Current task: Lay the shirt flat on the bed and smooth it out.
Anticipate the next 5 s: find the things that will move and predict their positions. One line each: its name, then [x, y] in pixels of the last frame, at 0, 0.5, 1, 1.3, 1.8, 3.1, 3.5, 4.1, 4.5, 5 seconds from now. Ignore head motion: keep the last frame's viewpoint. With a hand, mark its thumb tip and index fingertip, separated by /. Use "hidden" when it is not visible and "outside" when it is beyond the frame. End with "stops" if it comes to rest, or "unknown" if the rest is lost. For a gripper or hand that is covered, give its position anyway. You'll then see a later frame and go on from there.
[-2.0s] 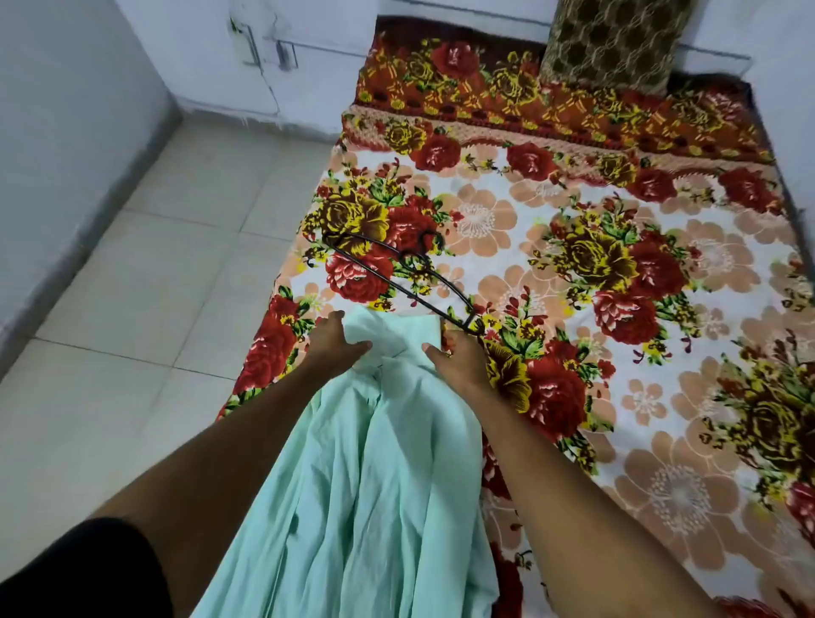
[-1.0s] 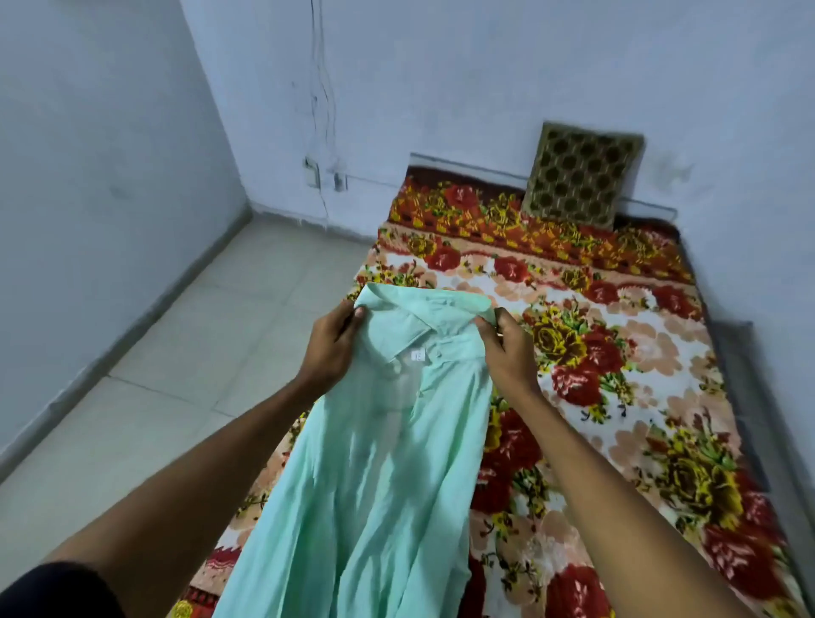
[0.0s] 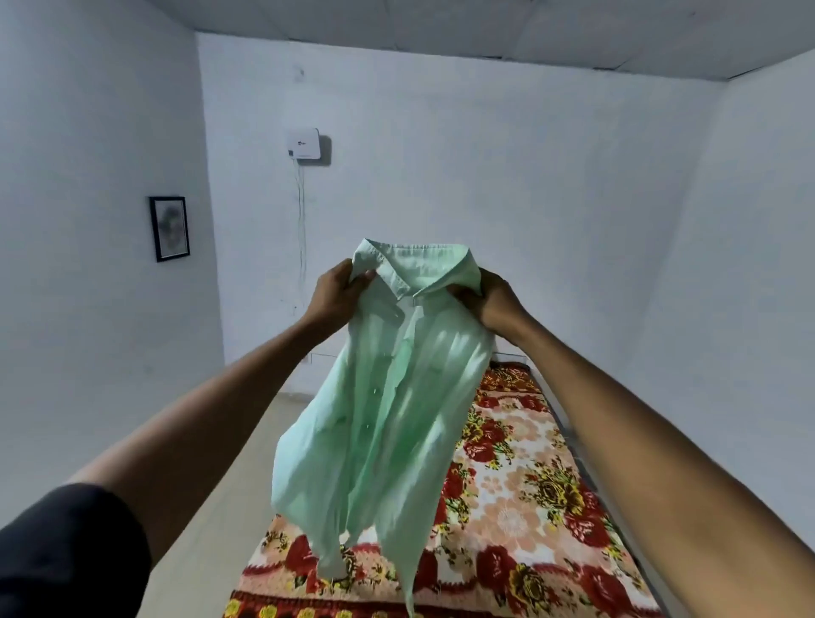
mint green button-up shirt: [382, 408] [450, 507] outside outside outside [422, 492] [411, 536] [402, 550] [398, 543] [391, 552]
left hand: [370, 271]/[361, 285] [396, 307]/[380, 334] [423, 390]/[407, 406] [414, 405]/[413, 413] [428, 451]/[413, 470] [399, 393]/[396, 395] [389, 432]/[383, 439] [382, 462]/[376, 467] [366, 469]/[365, 475] [353, 484]/[345, 495]
right hand: [450, 284]/[449, 277] [500, 315]/[497, 334] [541, 450]/[532, 414] [549, 426]/[549, 439] [541, 493]/[532, 484] [443, 399]/[447, 400] [428, 433]/[437, 437] [390, 490]/[387, 481] stops

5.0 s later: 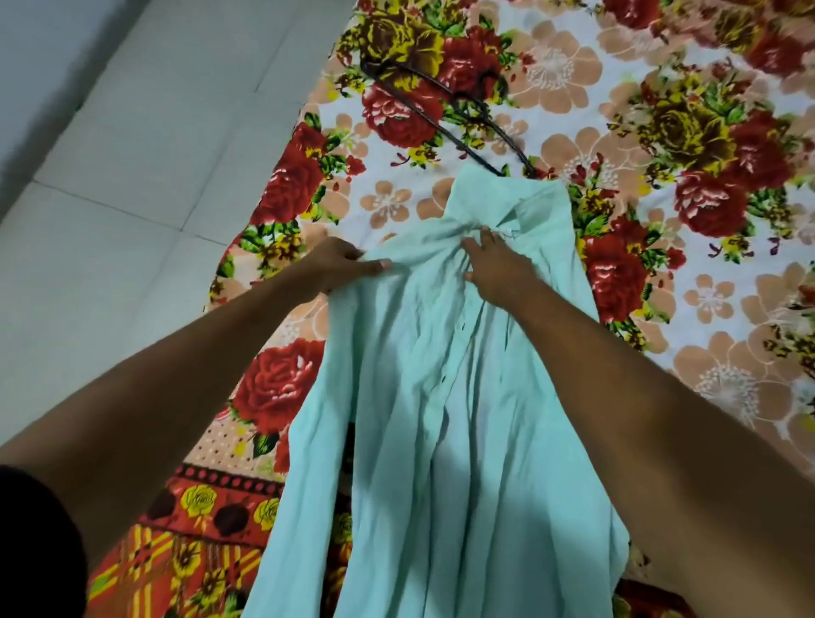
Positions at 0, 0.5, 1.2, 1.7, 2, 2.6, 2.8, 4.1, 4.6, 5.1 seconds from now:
mint green button-up shirt: [452, 408] [455, 430] [455, 453] [453, 469] [448, 472] [443, 494] [444, 496] [463, 447] [473, 417] [476, 419]
left hand: [388, 260]/[368, 275] [303, 318]/[283, 321] [236, 440]/[250, 445] [277, 584]/[241, 505] [229, 547]/[245, 525] [165, 513]/[208, 527] [193, 568]/[216, 549] [486, 411]/[490, 352] [542, 384]/[533, 344] [570, 429]/[570, 376]
right hand: [467, 272]/[467, 237] [461, 273]/[455, 246] [269, 498]/[293, 474] [260, 537]/[249, 521] [264, 535]/[281, 505] outside/[217, 606] [237, 593]/[268, 604] [535, 377]/[548, 351] [603, 381]/[610, 400] [663, 424]/[646, 416]

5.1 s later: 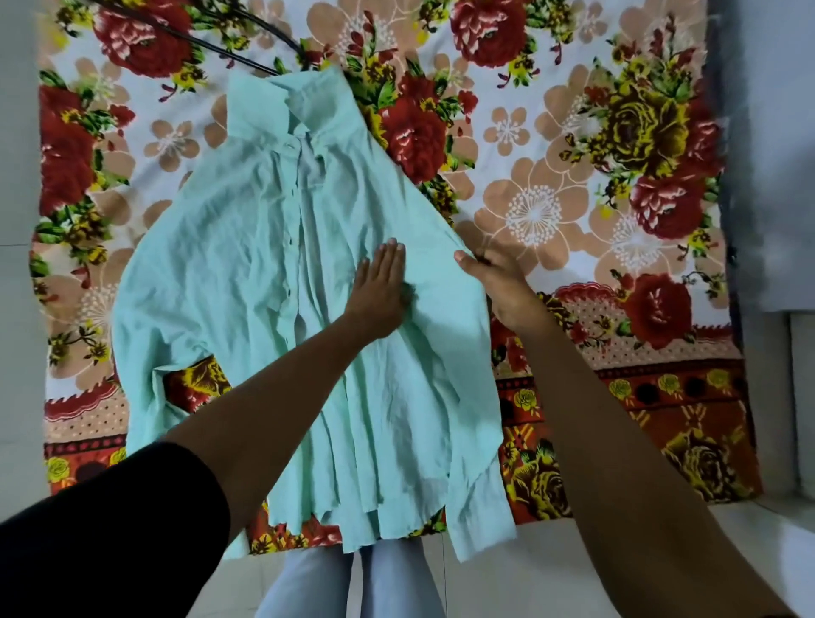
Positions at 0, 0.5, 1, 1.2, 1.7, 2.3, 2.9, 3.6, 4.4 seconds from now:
mint green button-up shirt: [318, 312] [330, 308] [330, 313] [332, 316] [341, 332] [353, 336] [351, 333] [343, 339] [331, 337]
left hand: [407, 290]/[396, 246] [482, 329]/[465, 348] [506, 389]/[509, 365] [543, 424]/[535, 409] [546, 418]/[543, 414] [535, 470]/[548, 466] [575, 492]/[559, 471] [464, 462]/[456, 439] [414, 480]/[379, 431]
right hand: [456, 258]/[449, 257] [495, 302]/[512, 286] [544, 354]/[533, 364] [565, 353]/[549, 352] [559, 410]/[544, 405] [591, 436]/[575, 432] [606, 436]/[596, 446] [493, 451]/[500, 434] [523, 445]/[521, 437]

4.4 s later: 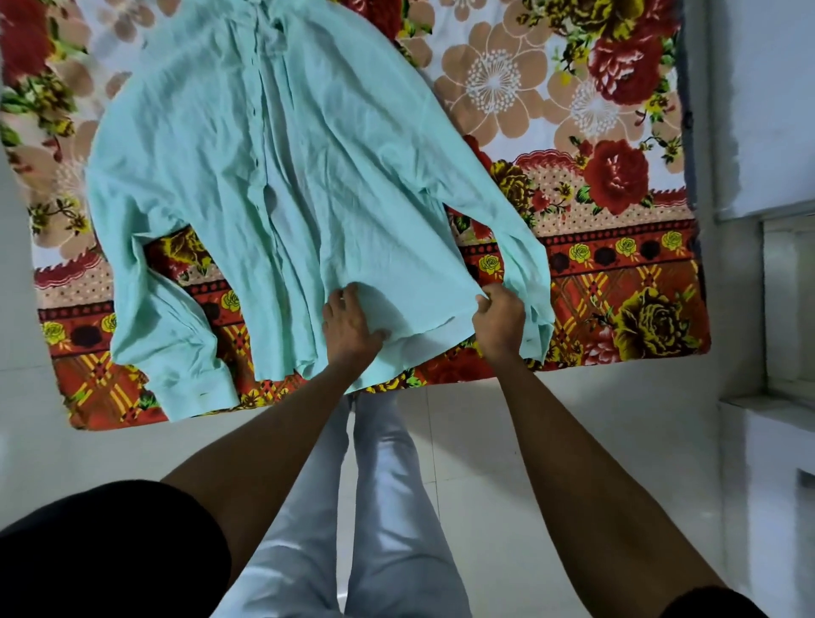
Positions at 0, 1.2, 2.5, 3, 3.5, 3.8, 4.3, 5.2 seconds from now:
mint green button-up shirt: [299, 198] [307, 198] [292, 201] [269, 202] [271, 203] [276, 211] [288, 212] [304, 219]
left hand: [387, 336]/[352, 294] [395, 340]/[375, 335] [287, 346]/[288, 346] [248, 329]/[270, 344] [251, 335]/[261, 345] [288, 354]/[292, 345] [245, 399]/[234, 371] [304, 379]/[302, 348]
right hand: [486, 298]/[485, 294] [528, 317]/[536, 294] [305, 326]/[309, 332] [274, 318]/[297, 303] [279, 306]/[290, 318] [309, 299]/[319, 322] [347, 318]/[353, 330] [357, 331]/[362, 332]

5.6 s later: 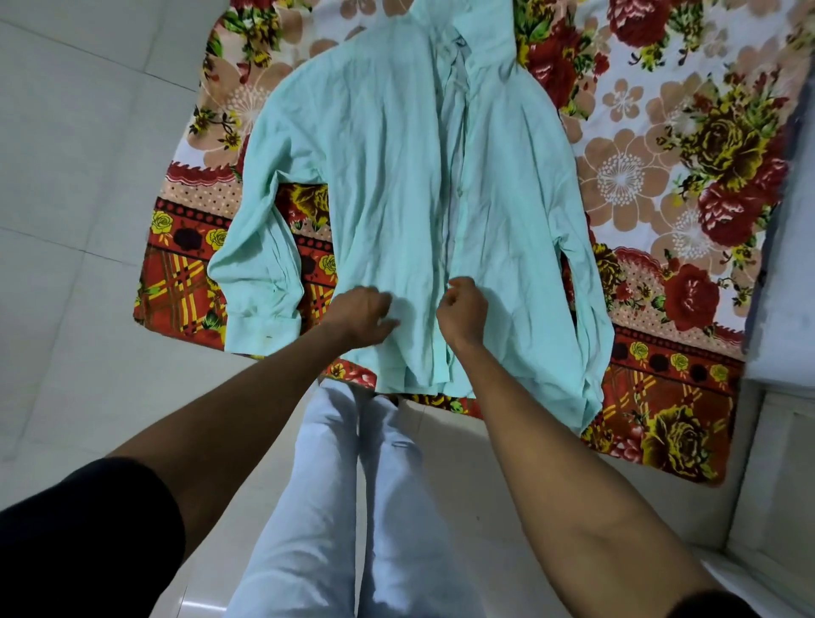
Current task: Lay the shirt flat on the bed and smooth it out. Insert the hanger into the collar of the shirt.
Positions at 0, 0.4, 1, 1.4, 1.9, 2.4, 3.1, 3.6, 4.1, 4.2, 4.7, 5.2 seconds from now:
mint green button-up shirt: [439, 210] [435, 226] [432, 239] [438, 243] [442, 238] [440, 238] [443, 220] [443, 220] [443, 220] [443, 220] [441, 243] [439, 227]
black plastic clothes hanger: hidden outside outside outside outside outside outside outside outside outside [515, 22] [520, 73]
left hand: [395, 321]/[378, 311] [411, 193]/[408, 131] [404, 202]/[400, 137] [406, 203]/[400, 139] [430, 17]/outside [413, 16]/outside [410, 15]/outside [408, 17]/outside [408, 19]/outside [411, 17]/outside [441, 54]/[436, 56] outside
right hand: [453, 300]/[450, 288] [436, 159]/[443, 160] [438, 98]/[428, 100] [472, 103]/[469, 88] [463, 108]/[467, 84] [461, 113]/[467, 89] [454, 3]/outside outside outside outside [530, 54]/[565, 13] [546, 104]/[575, 55]

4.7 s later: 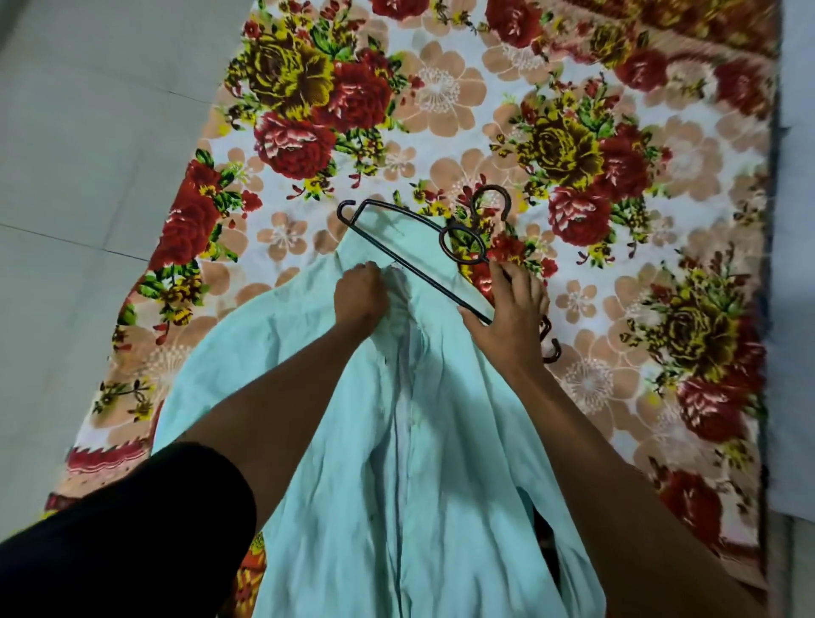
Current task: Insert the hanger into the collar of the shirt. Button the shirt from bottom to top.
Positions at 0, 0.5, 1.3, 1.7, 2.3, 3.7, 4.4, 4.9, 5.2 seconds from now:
mint green button-up shirt: [401, 446] [392, 454] [385, 431] [384, 430] [386, 428] [380, 450] [383, 401] [388, 408] [385, 414]
black plastic clothes hanger: [448, 261] [460, 305] [396, 267] [394, 263] [389, 266] [392, 262] [392, 262] hidden hidden
left hand: [376, 286]/[373, 284] [350, 243]/[348, 256] [405, 300]/[411, 247] [410, 288]/[411, 237] [399, 291]/[406, 239] [395, 316]/[403, 289] [391, 564]/[366, 558] [376, 571]/[377, 567] [368, 576]/[363, 567]
right hand: [464, 305]/[496, 265] [489, 351]/[513, 305] [429, 295]/[442, 276] [409, 297]/[419, 273] [476, 279]/[474, 276] [429, 339]/[419, 325] [405, 556]/[404, 562] [420, 565]/[416, 559] [402, 569]/[406, 566]

